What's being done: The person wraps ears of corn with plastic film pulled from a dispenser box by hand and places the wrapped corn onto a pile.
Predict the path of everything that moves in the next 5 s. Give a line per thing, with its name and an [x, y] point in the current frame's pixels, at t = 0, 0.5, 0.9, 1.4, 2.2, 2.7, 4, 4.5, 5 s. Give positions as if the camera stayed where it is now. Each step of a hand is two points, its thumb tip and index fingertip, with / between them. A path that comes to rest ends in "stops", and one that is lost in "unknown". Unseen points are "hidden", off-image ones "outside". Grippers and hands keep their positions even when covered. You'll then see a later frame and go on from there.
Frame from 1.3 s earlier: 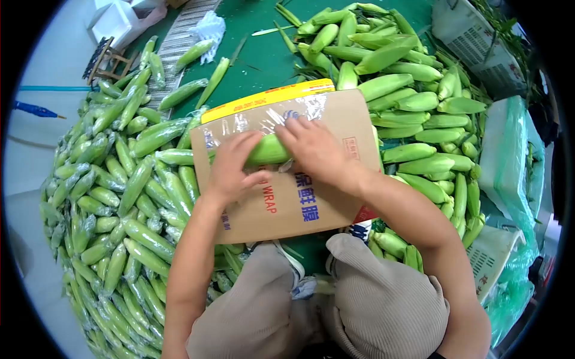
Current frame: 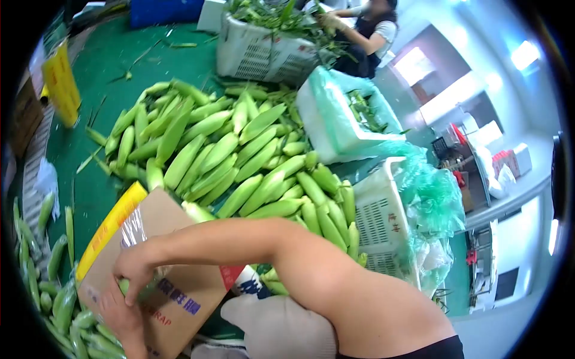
green ear of corn: [137, 285] [202, 327] [216, 355] [104, 308] hidden hidden hidden hidden hidden
green ear of corn: hidden hidden hidden hidden [252, 192] [125, 267] [115, 271] [119, 292] [134, 286]
clear plastic film: [133, 233] [129, 251] [102, 284] [102, 284] [102, 284] [102, 284] [118, 288] [105, 271] [100, 281]
left hand: [127, 294]/[110, 276] [202, 350]/[190, 322] outside/[204, 340] [119, 308]/[110, 296] [147, 306]/[131, 289] [138, 306]/[116, 300] [123, 315]/[117, 312] [90, 264]/[75, 251] [136, 296]/[123, 275]
right hand: [135, 302]/[120, 283] [138, 300]/[111, 286] [244, 352]/[224, 343] [131, 279]/[132, 282] [263, 187]/[246, 181] [135, 280]/[112, 268] [149, 269]/[121, 251] [142, 296]/[111, 264] [112, 277]/[104, 260]

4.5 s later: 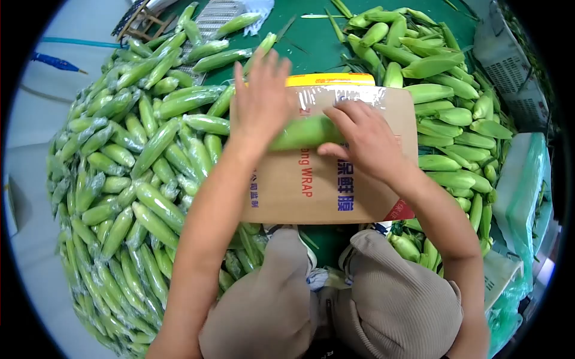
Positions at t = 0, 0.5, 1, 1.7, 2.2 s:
green ear of corn: [305, 132] [318, 140] [314, 261] [269, 119] hidden
clear plastic film: [310, 103] [296, 105] [318, 125] [352, 119] [352, 119]
left hand: [292, 85]/[285, 61] [309, 149]/[318, 123] [304, 278]/[325, 257] [256, 131]/[271, 114] [216, 93]/[212, 86]
right hand: [324, 156]/[329, 105] [320, 115]/[314, 95] [315, 166]/[299, 130] [278, 183]/[293, 114] [451, 182]/[459, 164]

